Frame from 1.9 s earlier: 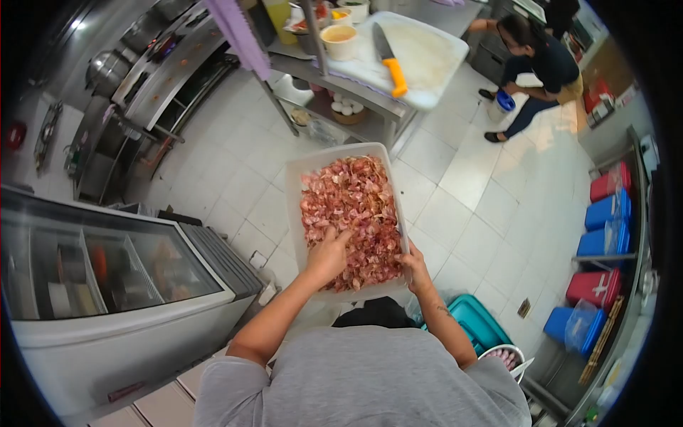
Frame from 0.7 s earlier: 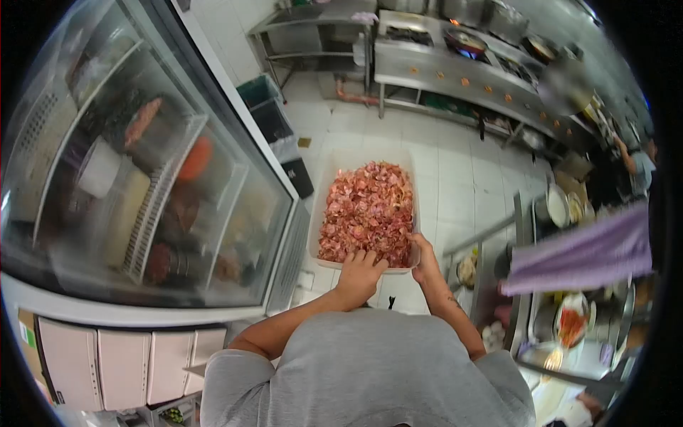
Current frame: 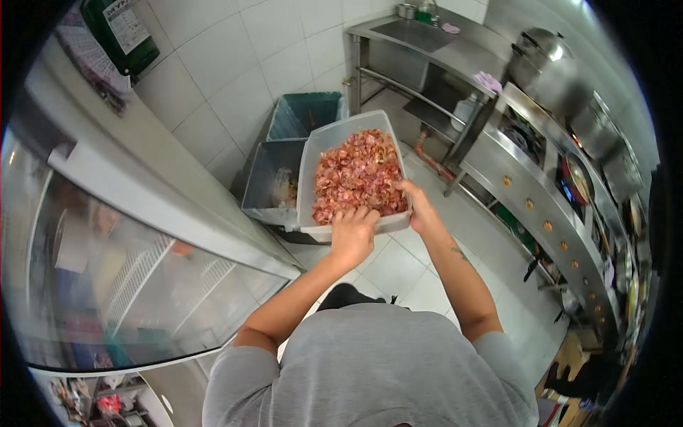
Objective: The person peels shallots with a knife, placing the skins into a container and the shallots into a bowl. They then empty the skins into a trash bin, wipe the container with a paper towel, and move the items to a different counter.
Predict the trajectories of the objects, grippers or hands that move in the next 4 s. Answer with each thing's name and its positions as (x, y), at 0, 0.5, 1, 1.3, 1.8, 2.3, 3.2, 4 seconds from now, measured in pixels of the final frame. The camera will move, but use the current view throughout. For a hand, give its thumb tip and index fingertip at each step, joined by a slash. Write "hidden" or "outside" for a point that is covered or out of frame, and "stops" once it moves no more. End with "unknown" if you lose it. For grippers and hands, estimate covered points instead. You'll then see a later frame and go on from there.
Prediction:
clear plastic container: (354, 176) (318, 110) (303, 141) (292, 128) (299, 138) (337, 132) (362, 259) (361, 394)
pile of shallot skins: (359, 177) (324, 128) (316, 147) (316, 147) (316, 147) (316, 147) (316, 147) hidden
left hand: (372, 228)/(372, 223) (312, 117)/(313, 116) (274, 153)/(282, 153) (266, 164)/(273, 166) (268, 176)/(279, 175) (343, 142)/(336, 148) (381, 308)/(375, 312) outside
right hand: (396, 184)/(389, 179) (317, 89)/(332, 83) (334, 118)/(339, 115) (311, 108)/(310, 93) (314, 139)/(304, 124) (341, 96)/(343, 115) (385, 225)/(365, 223) (337, 360)/(335, 360)

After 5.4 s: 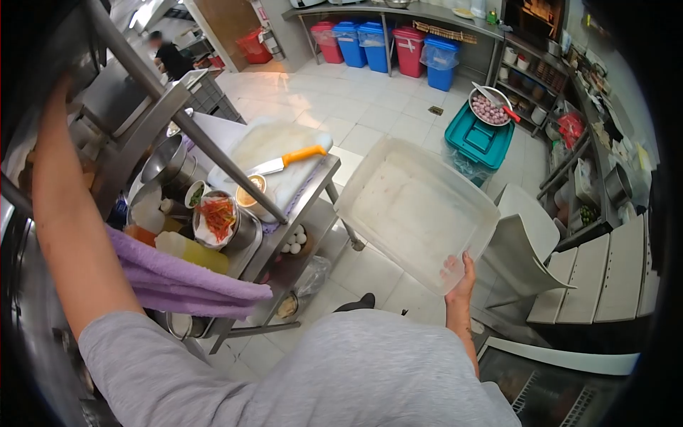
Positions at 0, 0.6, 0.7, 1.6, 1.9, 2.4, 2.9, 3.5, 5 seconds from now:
clear plastic container: (417, 213) (435, 214) (435, 214) (440, 216) (442, 224) (456, 290) (414, 371) outside hidden
white paper towel: hidden hidden hidden hidden (445, 185) (436, 202) (441, 296) outside outside
left hand: (74, 75)/(75, 78) (83, 66)/(84, 71) (85, 66)/(85, 71) (62, 70)/(65, 75) (452, 214)/(460, 204) (439, 221)/(447, 213) (427, 311)/(435, 309) outside outside
right hand: (466, 255)/(459, 253) (476, 256)/(471, 256) (475, 257)/(471, 257) (484, 260)/(480, 256) (491, 269)/(486, 260) (488, 347)/(501, 328) outside/(430, 419) outside unknown

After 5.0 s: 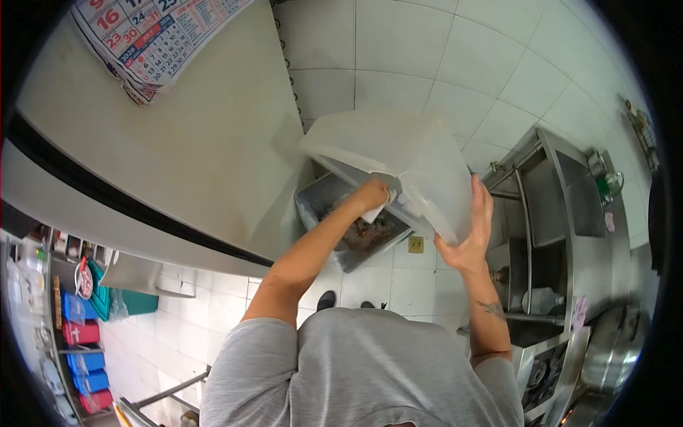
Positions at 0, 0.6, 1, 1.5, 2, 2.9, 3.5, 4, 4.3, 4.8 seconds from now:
clear plastic container: (393, 171) (395, 251) (288, 331) (166, 350) (104, 352) (75, 331) (76, 328) (81, 324) (78, 335) (68, 350)
teal trash bin: (133, 301) (133, 301) (133, 301) (133, 301) (133, 301) (133, 301) (132, 300) (137, 294) (117, 296) (117, 296)
teal bin lid: (98, 290) (98, 290) (98, 290) (98, 290) (98, 290) (98, 290) (105, 291) (115, 290) (93, 291) (93, 291)
left hand: (386, 192)/(387, 188) (332, 266)/(325, 271) (266, 345)/(268, 342) (158, 375)/(159, 375) (110, 382)/(112, 384) (80, 352)/(81, 353) (84, 347)/(86, 351) (87, 338)/(87, 340) (85, 349)/(86, 352) (80, 366)/(81, 369)
right hand: (439, 229)/(476, 175) (449, 230)/(453, 217) (323, 305)/(336, 304) (175, 320)/(188, 318) (113, 322)/(123, 316) (109, 306)/(114, 307) (114, 293)/(119, 294) (118, 290)/(122, 286) (89, 293)/(88, 288) (82, 320)/(81, 318)

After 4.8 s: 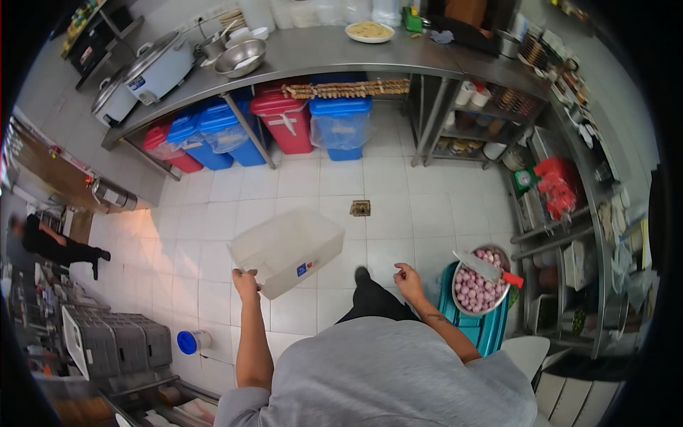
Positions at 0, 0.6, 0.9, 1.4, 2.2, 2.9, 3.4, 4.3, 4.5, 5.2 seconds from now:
clear plastic container: (287, 251) (205, 134) (174, 110) (173, 80) (196, 71) stops
steel bowl with white paper: (240, 59) (240, 59) (240, 59) (245, 55) (305, 26) stops
bowl of peeled shallots: (479, 282) (479, 282) (479, 282) (479, 282) (479, 282) (479, 282) (479, 280) (479, 237) (498, 259) (311, 66)
red-handled knife: (488, 269) (488, 269) (488, 269) (488, 269) (488, 269) (488, 269) (488, 270) (473, 229) (491, 260) (305, 78)
left hand: (254, 270)/(245, 269) (179, 183)/(173, 181) (142, 170)/(139, 170) (157, 118)/(154, 120) (268, 111)/(260, 119) (406, 188)/(397, 189) (487, 218)/(475, 217) (448, 233)/(449, 236) (464, 270)/(465, 266) (274, 109)/(277, 109)
right hand: (396, 274)/(396, 265) (315, 104)/(313, 108) (266, 65)/(272, 68) (263, 56)/(268, 56) (317, 153)/(319, 151) (411, 287)/(404, 283) (454, 276)/(455, 273) (473, 282)/(473, 278) (497, 294)/(495, 290) (418, 206)/(415, 202)

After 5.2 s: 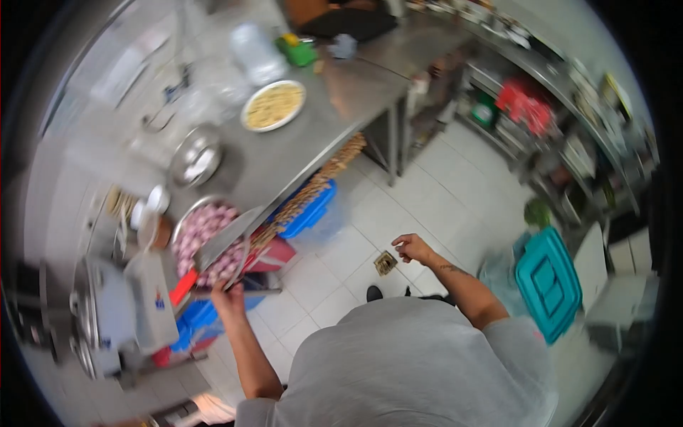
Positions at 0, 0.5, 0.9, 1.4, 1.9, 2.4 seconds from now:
teal bin lid: (549, 283) (549, 283) (549, 283) (549, 283) (555, 283) (602, 232)
bowl of peeled shallots: (210, 242) (220, 213) (247, 200) hidden hidden hidden
red-handled knife: (217, 251) (214, 220) hidden hidden hidden hidden
left hand: (221, 279)/(223, 277) (212, 243)/(228, 238) (416, 221)/(414, 224) (513, 186)/(510, 185) (552, 212)/(552, 211) (582, 219)/(577, 215)
right hand: (397, 249)/(392, 245) (477, 277)/(476, 270) (522, 272)/(521, 264) (535, 310)/(535, 320) (529, 309)/(526, 314) (610, 237)/(607, 235)

